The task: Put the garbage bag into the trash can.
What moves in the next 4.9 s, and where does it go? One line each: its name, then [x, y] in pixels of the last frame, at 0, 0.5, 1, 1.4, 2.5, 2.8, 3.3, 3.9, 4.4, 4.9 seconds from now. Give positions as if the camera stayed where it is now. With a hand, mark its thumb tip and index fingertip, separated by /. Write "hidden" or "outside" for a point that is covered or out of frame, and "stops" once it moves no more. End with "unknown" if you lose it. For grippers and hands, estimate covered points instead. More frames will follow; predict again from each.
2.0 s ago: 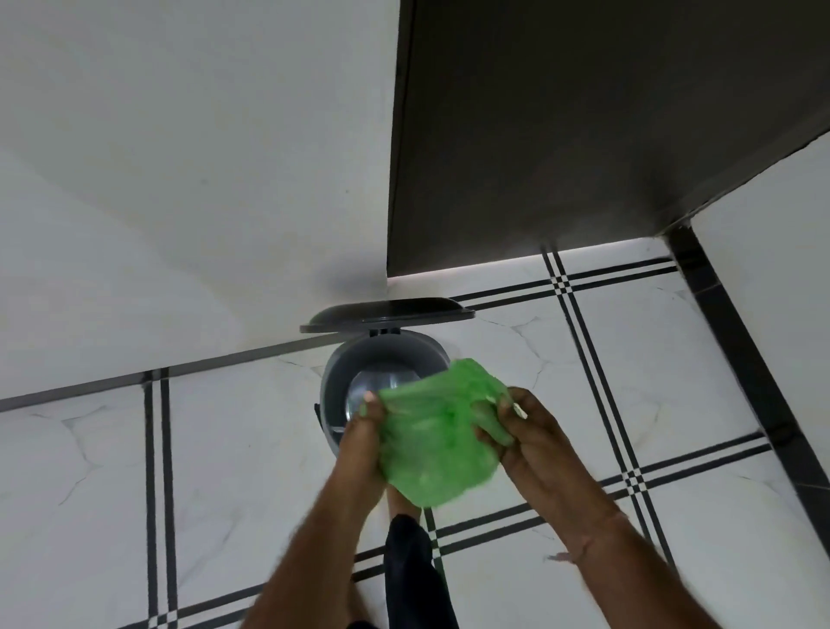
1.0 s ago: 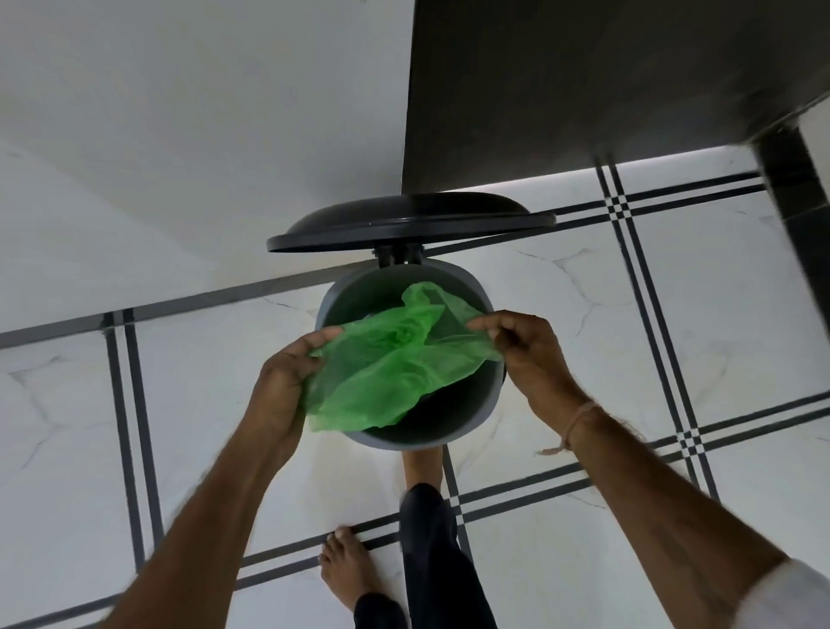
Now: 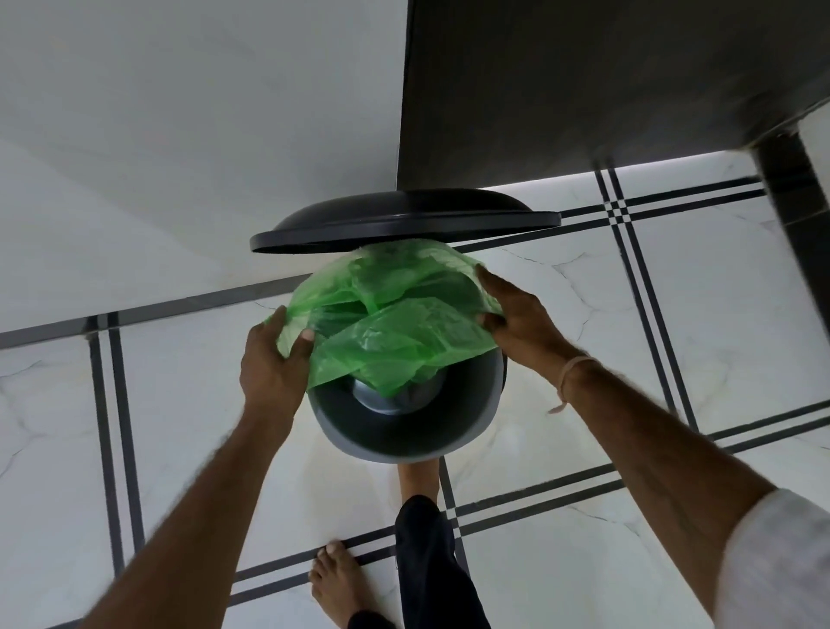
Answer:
green plastic garbage bag: [393, 315] [397, 323] [400, 352] [403, 361] [400, 358] [400, 357] [401, 364] [403, 357] stops
left hand: [308, 327]/[282, 309] [310, 316]/[290, 307] [321, 399]/[297, 392] [327, 447]/[328, 446] [294, 412]/[327, 414] [312, 407]/[333, 403] [336, 438]/[348, 429] [322, 403]/[338, 402] [316, 395]/[337, 397] [284, 372]/[292, 377]
right hand: [482, 317]/[482, 266] [483, 331]/[485, 291] [496, 386]/[507, 379] [502, 410]/[502, 413] [511, 368]/[493, 374] [514, 362]/[485, 364] [497, 394]/[482, 397] [500, 365]/[479, 368] [502, 371]/[482, 369] [506, 341]/[509, 348]

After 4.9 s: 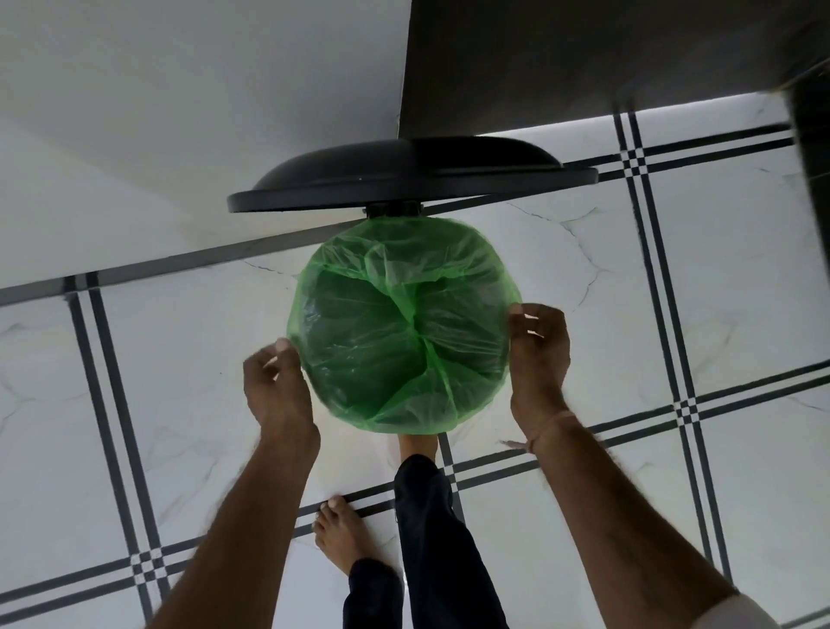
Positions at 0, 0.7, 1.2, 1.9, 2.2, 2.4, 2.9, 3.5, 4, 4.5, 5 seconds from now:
left hand: [278, 340]/[286, 345] [323, 234]/[339, 259] [318, 223]/[322, 266] [323, 234]/[317, 276] [324, 234]/[314, 276] [320, 229]/[322, 266] [321, 224]/[323, 267] [320, 242]/[336, 259] [299, 314]/[311, 313] [299, 354]/[294, 351] [333, 367]/[341, 368]
right hand: [515, 308]/[517, 315] [482, 224]/[462, 256] [385, 304]/[392, 295] [385, 301]/[396, 290] [389, 305]/[404, 285] [400, 307]/[400, 281] [480, 231]/[486, 223] [485, 241]/[472, 257] [511, 314]/[505, 308] [509, 337]/[502, 339] [500, 349]/[493, 348]

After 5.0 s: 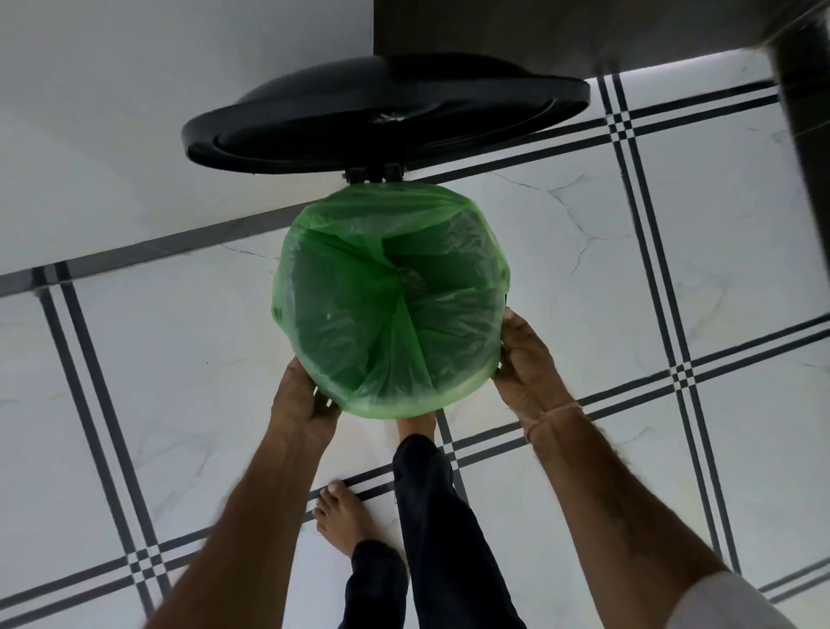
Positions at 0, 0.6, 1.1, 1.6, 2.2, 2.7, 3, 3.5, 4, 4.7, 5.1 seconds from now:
left hand: [320, 346]/[329, 347] [344, 378]/[340, 368] [318, 368]/[330, 360] [356, 388]/[360, 374] [290, 354]/[327, 346] [298, 356]/[332, 343] [298, 353]/[326, 347] [258, 307]/[265, 313] [288, 222]/[301, 244] [272, 250]/[301, 262] [279, 294]/[278, 302]
right hand: [493, 317]/[486, 319] [486, 348]/[484, 343] [507, 325]/[485, 330] [488, 348]/[472, 349] [488, 302]/[488, 299] [379, 352]/[396, 338] [386, 322]/[394, 313] [447, 251]/[439, 216] [459, 189]/[455, 211] [497, 245]/[486, 257] [503, 283]/[508, 285]

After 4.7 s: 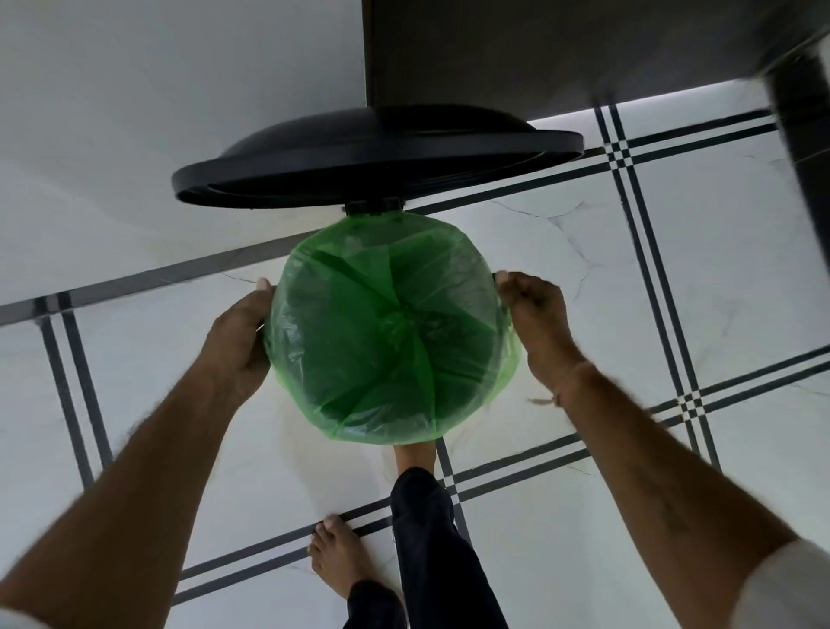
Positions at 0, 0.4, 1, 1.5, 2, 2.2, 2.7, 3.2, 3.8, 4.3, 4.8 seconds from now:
left hand: [268, 284]/[297, 294] [274, 327]/[272, 337] [296, 378]/[307, 367] [328, 407]/[329, 395] [332, 423]/[337, 409] [340, 416]/[343, 407] [342, 419]/[357, 419] [301, 415]/[333, 407] [293, 387]/[308, 389] [286, 359]/[308, 364] [288, 364]/[315, 367]
right hand: [495, 277]/[484, 289] [502, 315]/[507, 317] [494, 357]/[483, 352] [481, 398]/[474, 383] [490, 394]/[477, 390] [494, 378]/[473, 376] [493, 371]/[475, 374] [501, 367]/[472, 371] [497, 360]/[481, 361] [389, 323]/[377, 317] [322, 315]/[331, 320]

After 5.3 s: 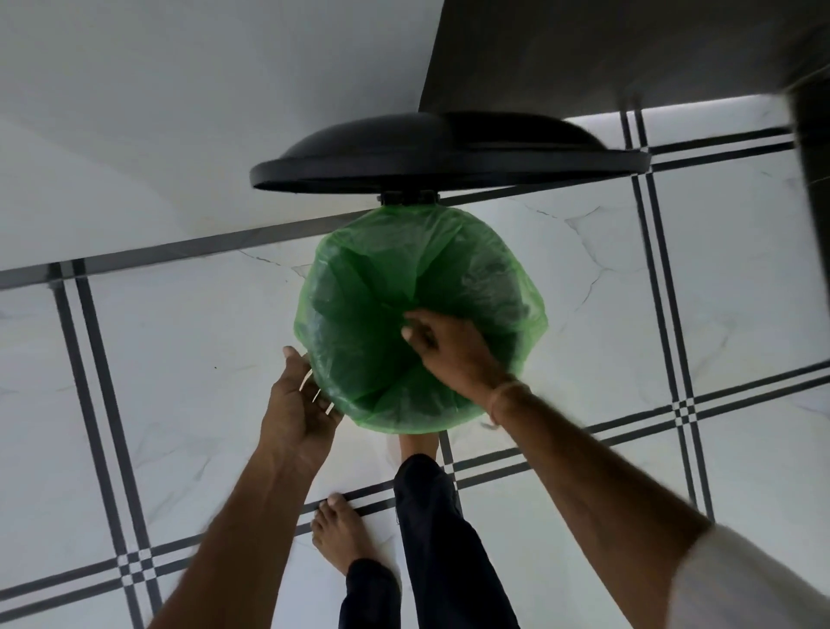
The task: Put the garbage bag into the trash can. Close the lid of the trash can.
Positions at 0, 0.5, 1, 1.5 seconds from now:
green plastic garbage bag: [416, 319] [419, 322] [453, 369] [453, 369]
black trash can lid: [449, 154] [449, 154] [449, 154] [431, 313]
left hand: [294, 343]/[328, 352] [321, 379]/[343, 379] [151, 86]/[199, 149] [404, 371]/[336, 334]
right hand: [405, 330]/[404, 316] [525, 358]/[495, 356] [701, 84]/[674, 72] [482, 344]/[525, 283]

